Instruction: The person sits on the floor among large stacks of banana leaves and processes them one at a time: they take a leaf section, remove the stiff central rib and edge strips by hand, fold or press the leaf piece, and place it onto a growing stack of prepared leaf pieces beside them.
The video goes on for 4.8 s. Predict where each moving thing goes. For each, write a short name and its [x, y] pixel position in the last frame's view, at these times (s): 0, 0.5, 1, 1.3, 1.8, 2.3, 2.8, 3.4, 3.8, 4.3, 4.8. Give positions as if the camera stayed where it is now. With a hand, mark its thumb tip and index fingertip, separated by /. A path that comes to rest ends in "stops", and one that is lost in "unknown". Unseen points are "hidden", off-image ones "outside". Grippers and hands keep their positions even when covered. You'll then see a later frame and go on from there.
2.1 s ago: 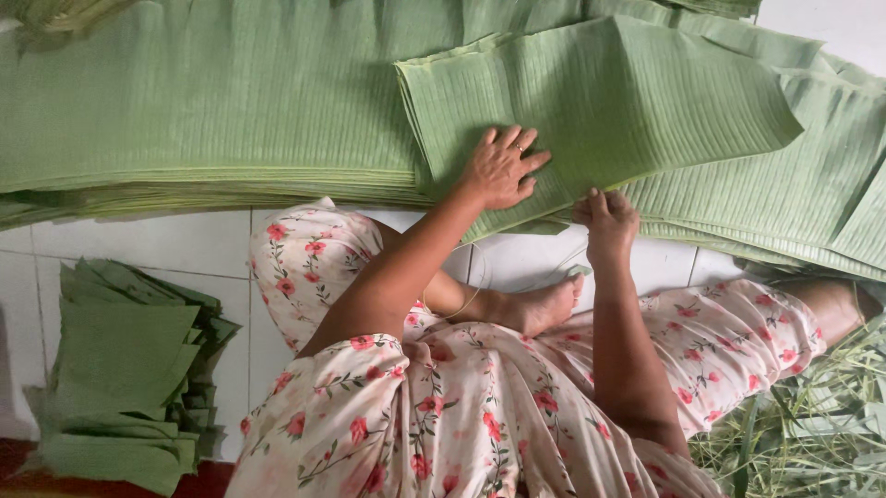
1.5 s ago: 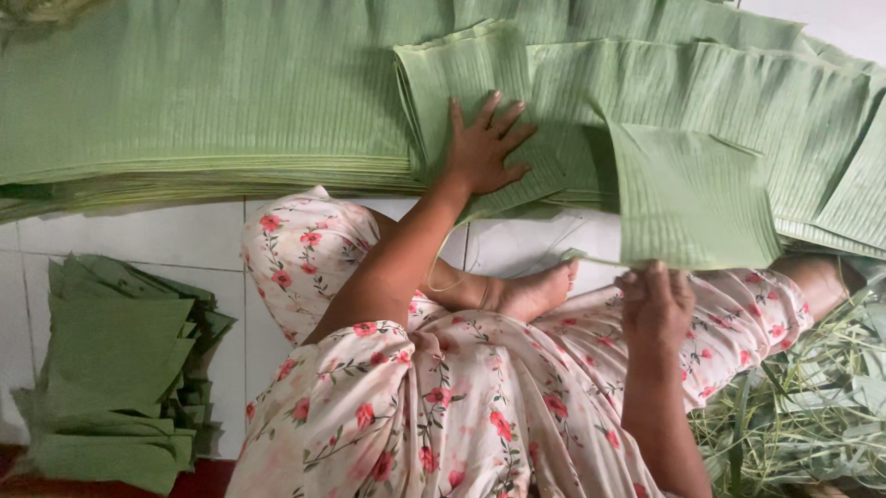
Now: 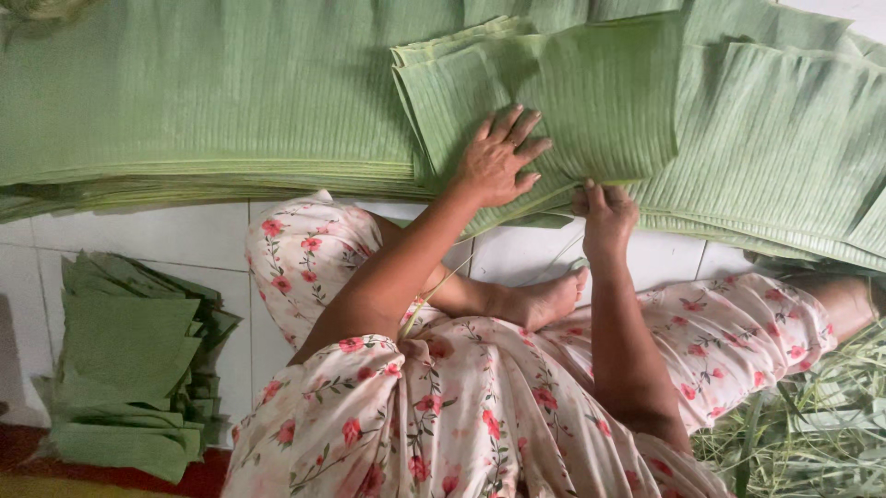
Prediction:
banana leaf piece with rounded tip: [616, 100] [785, 257] [552, 123] [476, 82] [439, 112] [418, 89] [467, 117] [465, 135] [477, 114] [391, 88] [118, 323]
stack of square banana leaf pieces: [464, 118] [464, 118] [464, 118] [464, 118] [498, 132] [641, 147] outside outside outside outside hidden
left hand: [535, 179]/[545, 140] [537, 176]/[547, 133] [530, 167]/[519, 188] [452, 120]/[459, 115] [415, 118]/[422, 114] [401, 103]/[409, 97] [428, 121]/[426, 109] [423, 131]/[421, 120] [426, 123]/[428, 112] [328, 126]/[328, 106] [115, 358]/[93, 362]
right hand: [592, 182]/[585, 186] [727, 310]/[725, 292] [556, 250]/[555, 241] [697, 254]/[709, 244] [554, 149]/[562, 147] [690, 219]/[686, 230] outside outside [721, 141]/[715, 132] [616, 301]/[622, 284] [611, 271]/[618, 257]

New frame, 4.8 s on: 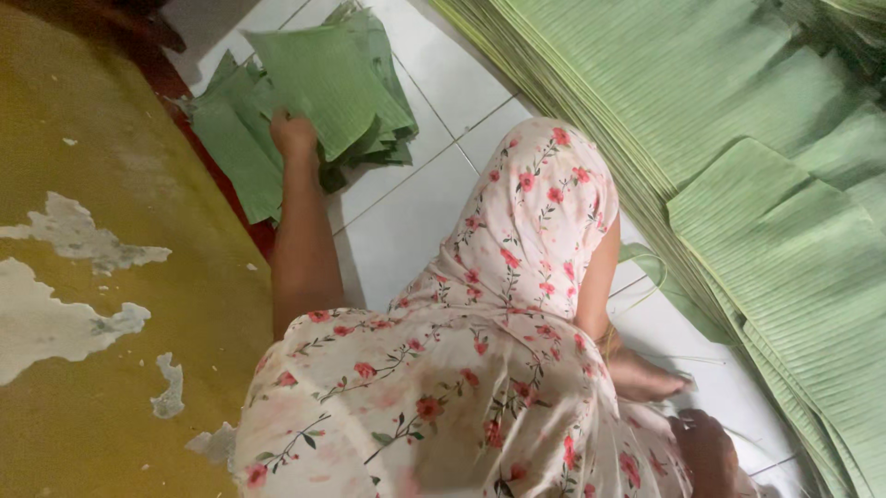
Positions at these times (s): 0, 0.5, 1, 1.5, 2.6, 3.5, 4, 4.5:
banana leaf piece with rounded tip: [321, 83] [328, 108] stops
long banana leaf section: [810, 290] [810, 290] [810, 290] outside [863, 410] [849, 413] [870, 458] outside
left hand: [295, 103]/[276, 89] [667, 191]/[700, 163] [691, 272]/[699, 268] [715, 306]/[733, 307] [779, 211]/[783, 182] [702, 301]/[734, 311] [700, 320]/[739, 326] [737, 279]/[783, 266]
right hand: [669, 412]/[681, 408] [707, 350]/[706, 343] [716, 321]/[704, 310] [734, 338]/[724, 333] [647, 297]/[633, 294] [683, 403]/[682, 395] [802, 469]/[795, 467] outside

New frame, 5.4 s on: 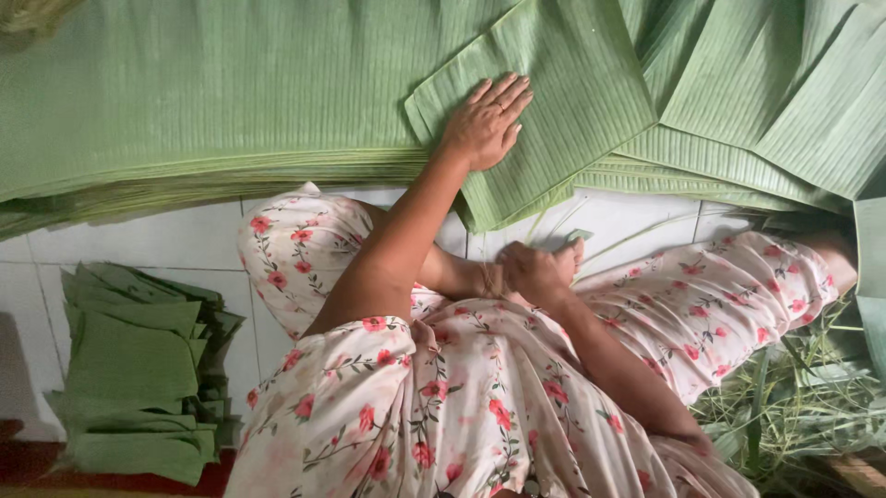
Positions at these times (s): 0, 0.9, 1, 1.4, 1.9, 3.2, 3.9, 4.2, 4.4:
long banana leaf section: [755, 83] [774, 84] [783, 91] [781, 120] [779, 167] [771, 170] stops
narrow banana leaf strip: hidden hidden hidden hidden [567, 147] [334, 139] stops
narrow banana leaf strip: hidden hidden hidden hidden hidden [569, 120] [497, 113] [390, 35] [341, 87]
narrow folded banana leaf strip: hidden hidden hidden hidden hidden hidden hidden [571, 109] [507, 116]
left hand: [517, 127]/[528, 92] [545, 157]/[558, 131] [547, 153]/[559, 124] [542, 195]/[579, 147] [526, 106]/[526, 105] [557, 92]/[557, 88] [477, 69]/[476, 65] [422, 53]/[438, 47] [453, 61]/[472, 62]
right hand: [513, 258]/[509, 257] [607, 149]/[603, 156] [644, 154]/[640, 154] [669, 196]/[666, 196] [521, 212]/[516, 225] [548, 220]/[540, 231] [552, 179]/[537, 185] [573, 156]/[567, 172] [549, 170]/[548, 187]

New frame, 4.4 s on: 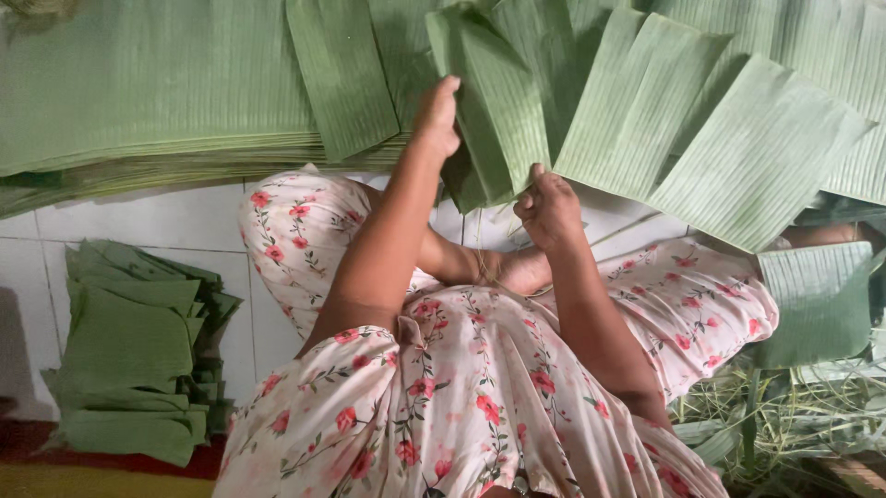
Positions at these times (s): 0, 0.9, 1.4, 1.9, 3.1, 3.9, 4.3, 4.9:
long banana leaf section: [720, 131] [720, 131] [666, 122] [685, 99] [623, 84] [584, 93] [599, 90] [613, 219]
narrow folded banana leaf strip: [498, 97] [440, 81] [361, 69] stops
rectangular banana leaf strip: hidden hidden [571, 100] [507, 95] [494, 112] [376, 80] [339, 97] [325, 91]
left hand: [453, 57]/[472, 58] [407, 5]/[406, 1] [426, 53]/[421, 93] [470, 57]/[467, 57] [432, 72]/[451, 65] [344, 0]/[347, 8] [334, 39]/[297, 18] [530, 124]/[534, 80]
right hand: [543, 163]/[542, 179] [540, 216]/[531, 211] [592, 170]/[588, 178] [493, 202]/[490, 217] [521, 170]/[520, 185] [552, 185]/[543, 188] [601, 168]/[587, 178] [529, 178]/[523, 194]

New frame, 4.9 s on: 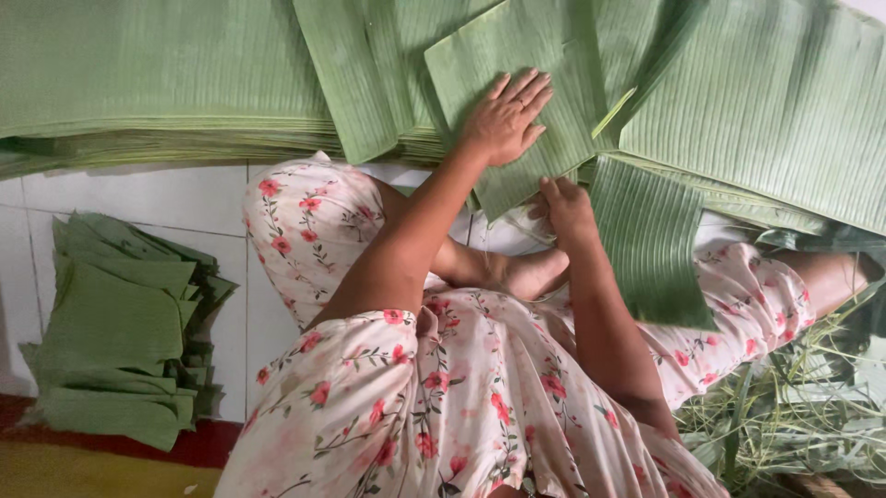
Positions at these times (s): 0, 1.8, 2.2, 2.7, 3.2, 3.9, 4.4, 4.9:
long banana leaf section: [644, 235] [856, 156] [735, 131] [565, 100] [526, 110] hidden hidden hidden
stack of square banana leaf sheets: [515, 111] [515, 111] [515, 111] [515, 111] [515, 111] [515, 111] [519, 102] [533, 115]
left hand: [547, 127]/[554, 82] [554, 104]/[550, 75] [605, 122]/[608, 200] [477, 56]/[445, 17] [539, 129]/[552, 86] [533, 120]/[535, 78] [455, 137]/[448, 145] [479, 130]/[455, 124]
right hand: [540, 181]/[533, 196] outside [784, 198]/[788, 200] [520, 225]/[526, 218] [512, 247]/[506, 239] unknown

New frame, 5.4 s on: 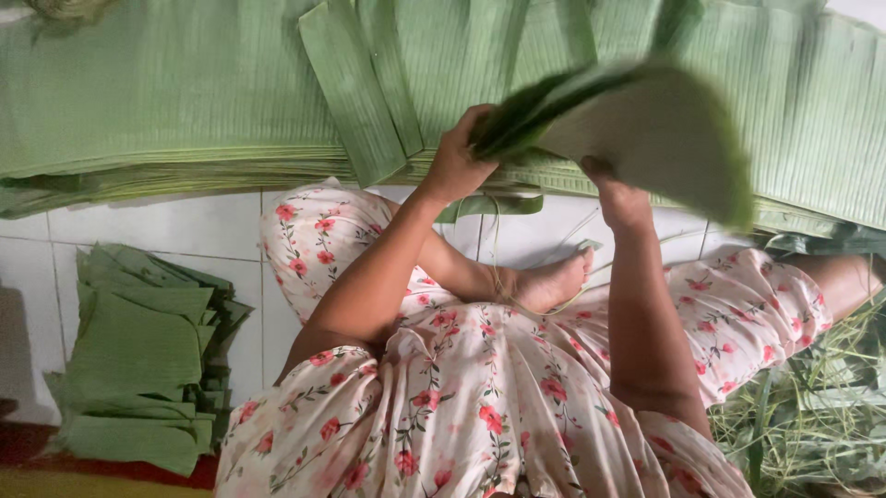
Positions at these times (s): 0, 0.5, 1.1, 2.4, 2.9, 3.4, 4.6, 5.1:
stack of square banana leaf sheets: [623, 131] [551, 132] [540, 112] [741, 68] outside outside hidden hidden
left hand: [497, 150]/[496, 120] [498, 161]/[503, 162] [511, 162]/[514, 145] [504, 133]/[504, 127] [493, 151]/[489, 139] [492, 150]/[489, 140] [498, 120]/[494, 100] [497, 121]/[497, 107]
right hand: [588, 162]/[598, 139] [604, 162]/[587, 166] [512, 222]/[507, 239] [750, 145]/[778, 119] outside outside [606, 140]/[595, 143] [622, 138]/[614, 143]

